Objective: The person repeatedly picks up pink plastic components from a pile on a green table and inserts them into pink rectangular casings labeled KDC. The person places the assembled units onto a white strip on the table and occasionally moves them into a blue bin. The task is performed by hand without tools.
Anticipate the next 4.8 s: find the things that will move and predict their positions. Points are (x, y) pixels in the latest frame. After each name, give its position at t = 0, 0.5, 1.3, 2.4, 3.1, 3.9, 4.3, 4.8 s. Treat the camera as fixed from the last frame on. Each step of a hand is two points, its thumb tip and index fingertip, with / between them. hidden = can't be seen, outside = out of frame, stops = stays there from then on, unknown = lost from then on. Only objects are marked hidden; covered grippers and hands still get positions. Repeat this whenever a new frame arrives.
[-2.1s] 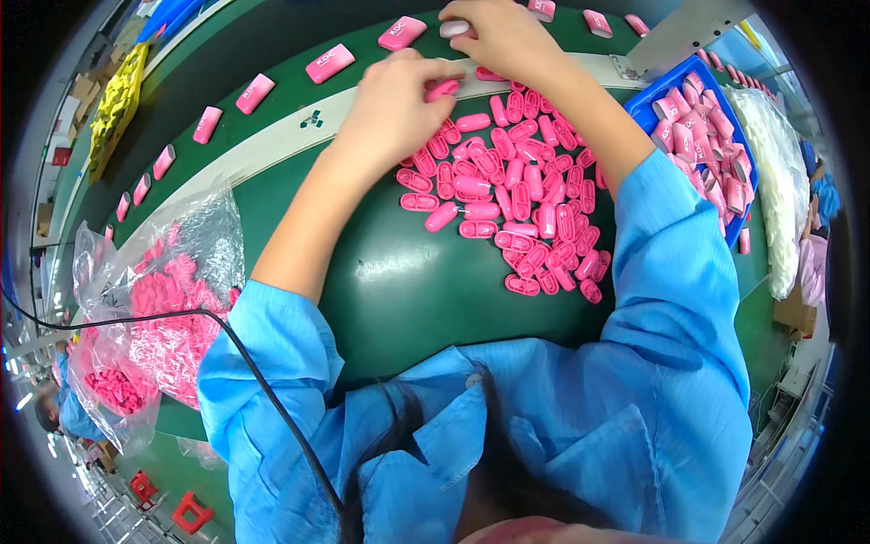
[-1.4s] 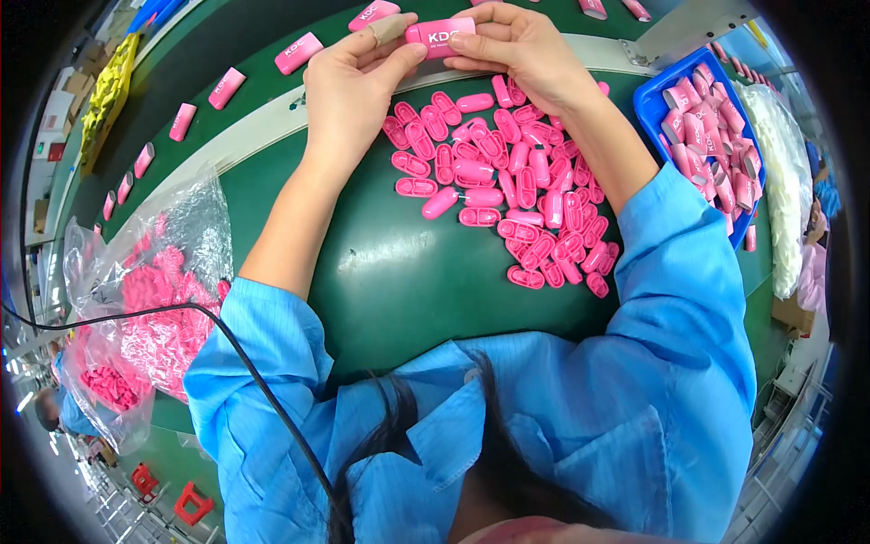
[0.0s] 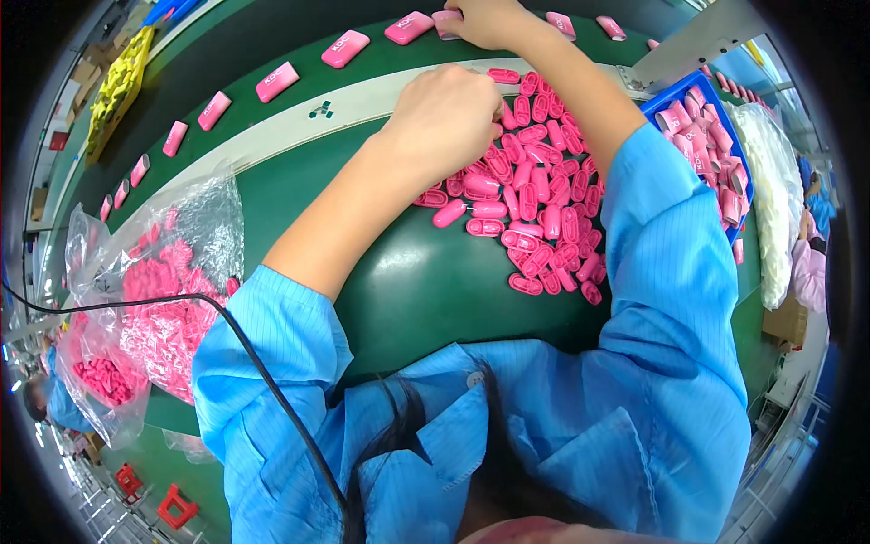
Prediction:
pink KDC casing: (447, 23) (483, 25) (449, 65) (321, 68) stops
pink KDC casing: (560, 23) (560, 23) (560, 23) (431, 17) (438, 65) (412, 33) (279, 78) (279, 78)
pink KDC casing: (610, 27) (610, 27) (610, 27) (610, 27) hidden hidden (453, 25) (449, 69)
pink oval plastic cap: hidden (481, 102) (418, 61) hidden hidden hidden hidden hidden
pink oval plastic cap: hidden hidden hidden (429, 71) (410, 62) hidden hidden hidden
pink oval plastic cap: hidden hidden hidden hidden (440, 132) (440, 130) (436, 98) (415, 65)
left hand: (487, 129)/(485, 114) (480, 108)/(474, 93) (430, 71)/(425, 54) (436, 84)/(433, 57) (418, 77)/(404, 52) (443, 132)/(423, 116) (446, 95)/(447, 70) (421, 71)/(415, 50)
right hand: (439, 20)/(459, 18) (483, 31)/(480, 19) (461, 71)/(460, 57) (434, 9)/(443, 2) (453, 67)/(446, 51) (426, 7)/(433, 2) (445, 23)/(459, 5) (454, 69)/(446, 55)

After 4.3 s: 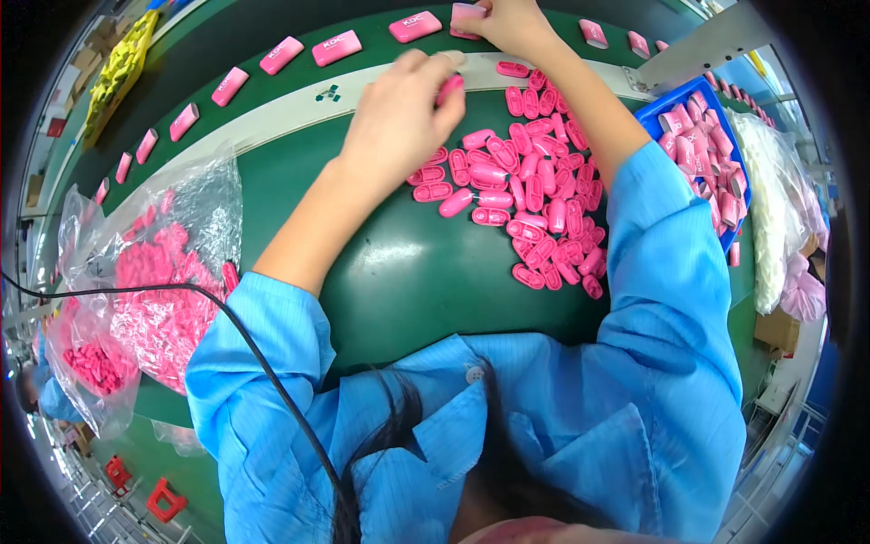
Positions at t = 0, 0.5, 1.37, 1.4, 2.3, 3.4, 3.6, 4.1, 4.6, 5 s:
pink KDC casing: (468, 19) (461, 60) (458, 56) (452, 50) (414, 31) (420, 34) (446, 48) (449, 52) (451, 47) (435, 40)
pink KDC casing: (488, 13) (488, 13) (488, 13) (488, 13) (471, 56) (480, 111) stops
pink oval plastic cap: (449, 88) (429, 55) (433, 56) (427, 50) hidden (393, 33) (418, 45) (422, 52) (423, 47) (409, 43)
pink oval plastic cap: hidden hidden hidden hidden (423, 73) (422, 134) stops
left hand: (459, 86)/(461, 62) (435, 61)/(429, 40) (439, 85)/(415, 40) (438, 84)/(412, 40) (429, 73)/(425, 61) (391, 38)/(389, 32) (418, 52)/(416, 41) (426, 57)/(423, 48) (426, 78)/(424, 43) (395, 62)/(402, 33)
right hand: (459, 18)/(473, 0) (467, 62)/(459, 48) (458, 58)/(457, 41) (456, 53)/(455, 35) (475, 61)/(467, 51) (413, 45)/(414, 31) (440, 58)/(433, 48) (454, 58)/(445, 49) (448, 58)/(447, 38) (434, 48)/(439, 37)

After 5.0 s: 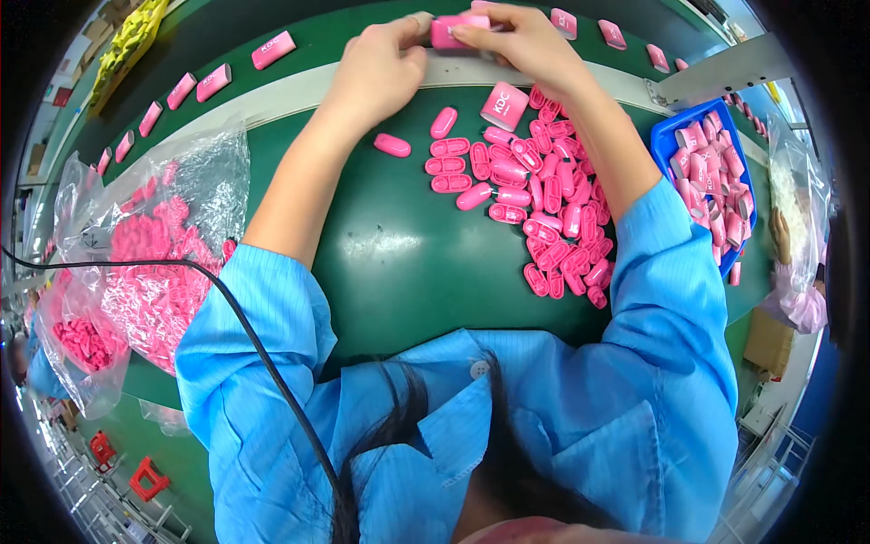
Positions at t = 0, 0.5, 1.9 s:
pink KDC casing: (459, 31) (418, 18) (418, 18)
pink KDC casing: (483, 5) (474, 17) (493, 44)
pink oval plastic cap: (443, 122) (451, 118) (461, 42)
left hand: (420, 49)/(429, 21) (451, 129)/(428, 117) (469, 51)/(465, 39)
right hand: (460, 39)/(464, 28) (469, 11)/(477, 13) (504, 50)/(498, 34)

